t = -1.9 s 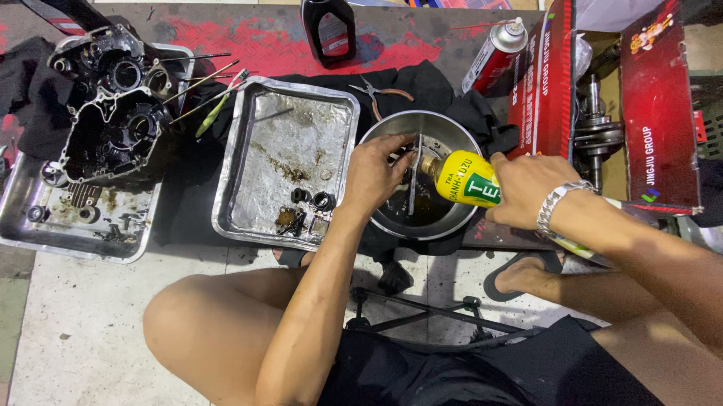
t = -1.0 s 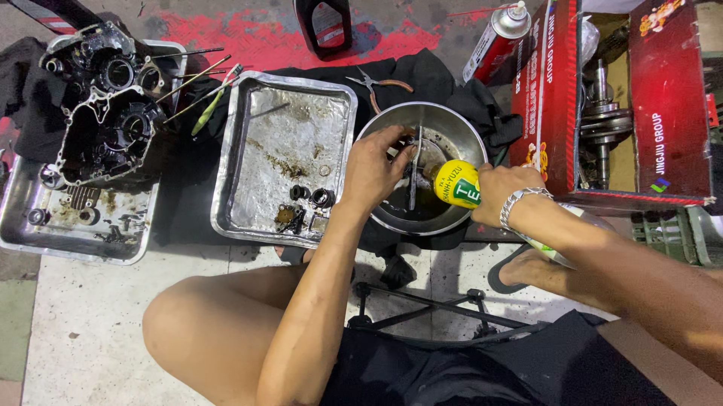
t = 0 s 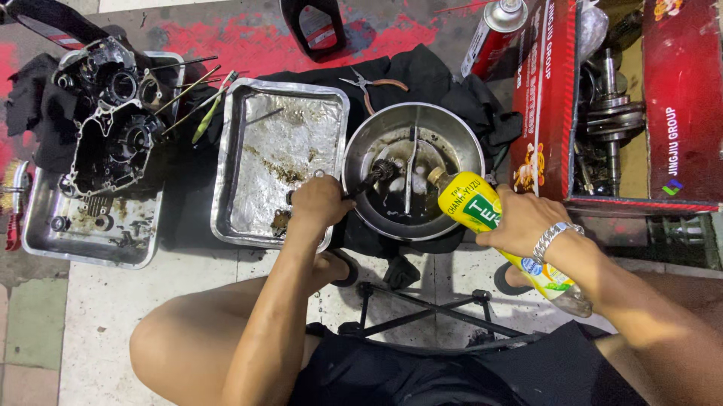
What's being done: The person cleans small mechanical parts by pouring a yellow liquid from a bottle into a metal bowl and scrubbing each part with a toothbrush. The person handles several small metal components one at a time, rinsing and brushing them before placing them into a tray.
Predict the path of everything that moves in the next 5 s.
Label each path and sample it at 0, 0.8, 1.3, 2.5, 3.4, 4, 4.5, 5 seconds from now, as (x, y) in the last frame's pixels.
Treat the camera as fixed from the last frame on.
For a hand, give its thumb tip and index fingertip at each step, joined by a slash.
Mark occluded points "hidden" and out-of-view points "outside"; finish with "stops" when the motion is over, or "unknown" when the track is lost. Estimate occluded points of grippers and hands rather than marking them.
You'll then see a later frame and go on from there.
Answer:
yellow plastic tea bottle: (503, 228) (513, 238) (519, 228) (512, 227) (489, 221) (503, 197) (444, 39) (440, 46)
dark metal gear shaft: (373, 180) (397, 168) (407, 167) (407, 166) (402, 162) (389, 170) (380, 178) (380, 167)
left hand: (352, 206)/(335, 198) (383, 183)/(380, 163) (382, 183)/(382, 165) (389, 193)/(389, 170) (400, 199)/(393, 181) (390, 176)/(391, 187) (381, 176)/(386, 190) (383, 179)/(385, 193)
right hand: (482, 241)/(503, 207) (495, 256)/(519, 208) (510, 257)/(532, 189) (501, 250)/(520, 181) (476, 245)/(495, 194) (477, 223)/(506, 179) (417, 64)/(451, 27) (414, 63)/(447, 34)

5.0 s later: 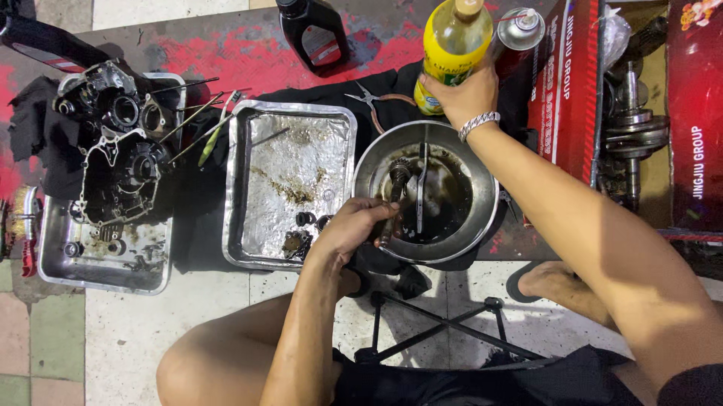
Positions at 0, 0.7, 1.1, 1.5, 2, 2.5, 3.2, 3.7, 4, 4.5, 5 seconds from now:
yellow plastic tea bottle: (452, 56) (444, 69) stops
dark metal gear shaft: (393, 197) (428, 178) (433, 189) (439, 183) (449, 196) (637, 198) (597, 176) (617, 201) stops
white and grey toothbrush: (421, 192) (421, 192) (421, 192) (421, 192) (421, 192) (421, 192) (421, 192) (421, 192) (414, 186) (415, 177) (453, 197)
small silver oil pump housing: (296, 244) (296, 244) (296, 244) (296, 244) (296, 244) (296, 244) (296, 244) (296, 244) (296, 244) (284, 245) (295, 207)
left hand: (396, 206)/(398, 219) (393, 213)/(390, 194) (394, 212)/(390, 195) (393, 212)/(388, 195) (426, 235)/(420, 218) (656, 178)/(645, 192) (637, 222)/(623, 208) (377, 266)/(374, 251) (263, 229)/(265, 225) (290, 234)/(279, 227) (311, 198)/(290, 196)
right hand: (425, 78)/(460, 45) (430, 183)/(436, 147) (436, 187)/(445, 151) (449, 179)/(457, 143) (459, 190)/(476, 161) outside (669, 135)/(682, 97) (454, 233)/(461, 190) (408, 227)/(414, 213) (410, 219)/(421, 205) (459, 231)/(470, 217)

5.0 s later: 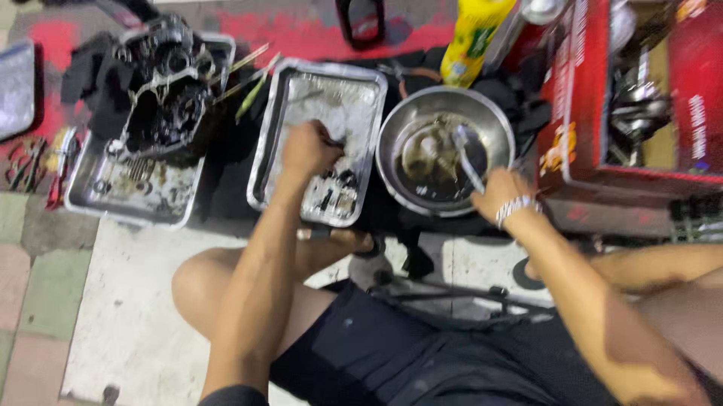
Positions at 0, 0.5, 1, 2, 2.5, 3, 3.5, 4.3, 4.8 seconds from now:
white and grey toothbrush: (471, 169) (482, 195) (499, 182) (450, 188) (451, 182) (452, 186) (450, 189) (456, 180) (459, 191)
small silver oil pump housing: (333, 147) (447, 175) (447, 167) (433, 163) (435, 160) (436, 161) (437, 161) stops
left hand: (343, 153)/(324, 149) (440, 180)/(425, 160) (441, 185)/(433, 162) (439, 178)/(434, 156) (440, 176)/(431, 159) (439, 176)/(431, 157) (438, 181)/(431, 157) (437, 178)/(430, 168) (439, 178)/(431, 162)
right hand: (473, 199)/(485, 189) (498, 218)/(506, 217) (502, 209)/(509, 197) (455, 205)/(456, 188) (455, 205)/(455, 191) (455, 206)/(455, 192) (459, 205)/(456, 192) (460, 199)/(459, 187) (464, 210)/(463, 195)

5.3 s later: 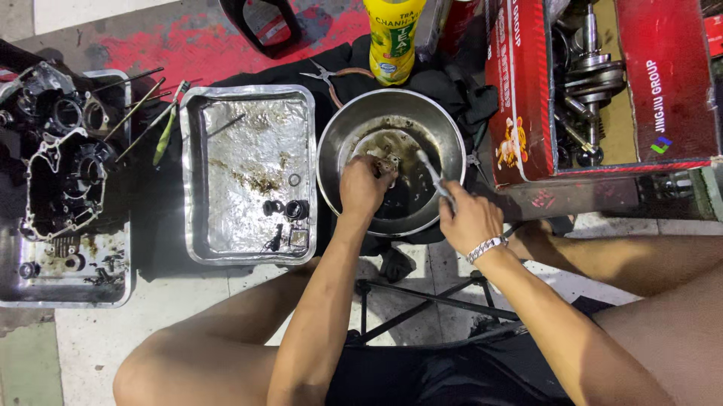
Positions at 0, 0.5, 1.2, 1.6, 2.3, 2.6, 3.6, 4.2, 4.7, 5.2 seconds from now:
white and grey toothbrush: (436, 179) (421, 183) (413, 177) (415, 177) (423, 173) (411, 190) (411, 177) (440, 181) (410, 189) (410, 178)
left hand: (395, 175)/(379, 161) (392, 181)/(388, 162) (389, 178)/(393, 164) (389, 177)/(392, 162) (377, 171)/(380, 158) (376, 169)/(379, 154) (378, 170)/(384, 163) (370, 170)/(371, 157) (375, 170)/(377, 157) (377, 168)/(382, 159)
right hand: (444, 202)/(444, 185) (429, 202)/(429, 185) (422, 194)/(421, 182) (423, 196)/(422, 182) (434, 202)/(434, 180) (420, 214)/(418, 190) (423, 208)/(418, 186) (445, 203)/(445, 185) (419, 215)/(416, 192) (419, 204)/(416, 182)

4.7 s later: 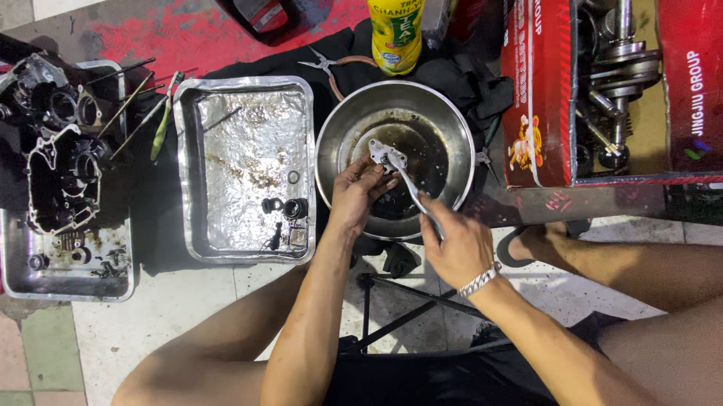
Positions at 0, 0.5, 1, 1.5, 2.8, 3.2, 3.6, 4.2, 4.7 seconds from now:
white and grey toothbrush: (415, 192) (415, 180) (412, 189) (405, 190) (412, 190) (413, 177) (418, 185) (434, 188) (419, 179)
left hand: (379, 167)/(381, 152) (381, 167)/(387, 155) (381, 162)/(383, 152) (371, 155)/(383, 148) (371, 157)/(381, 149) (374, 158)/(383, 152) (374, 158)/(383, 150) (365, 159)/(368, 151) (380, 160)/(389, 150)
right hand: (424, 221)/(421, 195) (425, 208)/(422, 184) (419, 218)/(418, 193) (418, 220)/(413, 197) (421, 214)/(418, 191) (419, 209)/(417, 185) (428, 209)/(427, 186) (443, 210)/(443, 192) (425, 210)/(425, 187)

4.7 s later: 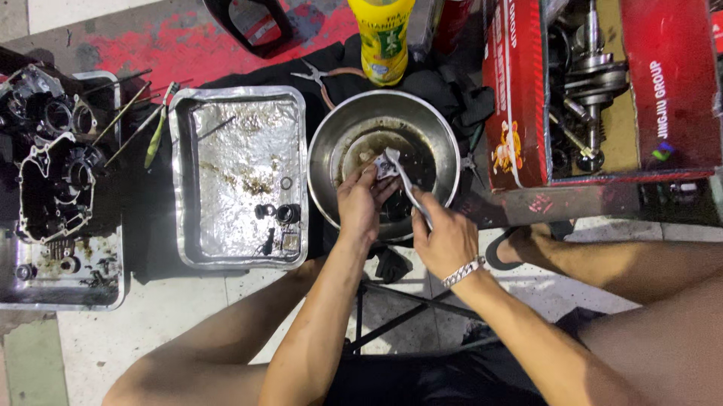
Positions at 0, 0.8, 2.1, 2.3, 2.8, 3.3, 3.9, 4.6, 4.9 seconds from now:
white and grey toothbrush: (408, 185) (438, 177) (417, 171) (416, 172) (420, 151) (420, 154) (429, 172) (402, 198) (401, 198)
small silver oil pump housing: (383, 167) (384, 168) (389, 159) (389, 160) (413, 169) (409, 175) (390, 171) (369, 174) (364, 175)
left hand: (371, 168)/(379, 158) (371, 173)/(376, 165) (386, 174)/(374, 158) (388, 172)/(377, 158) (405, 189)/(409, 165) (407, 194)/(398, 156) (395, 187)/(378, 158) (387, 181)/(373, 167) (378, 183)/(365, 166)
right hand: (414, 215)/(414, 192) (442, 203)/(445, 184) (426, 194)/(428, 179) (424, 195)/(427, 180) (429, 175)/(426, 188) (426, 182)/(425, 189) (439, 197)/(444, 180) (414, 218)/(414, 201) (418, 220)/(414, 202)

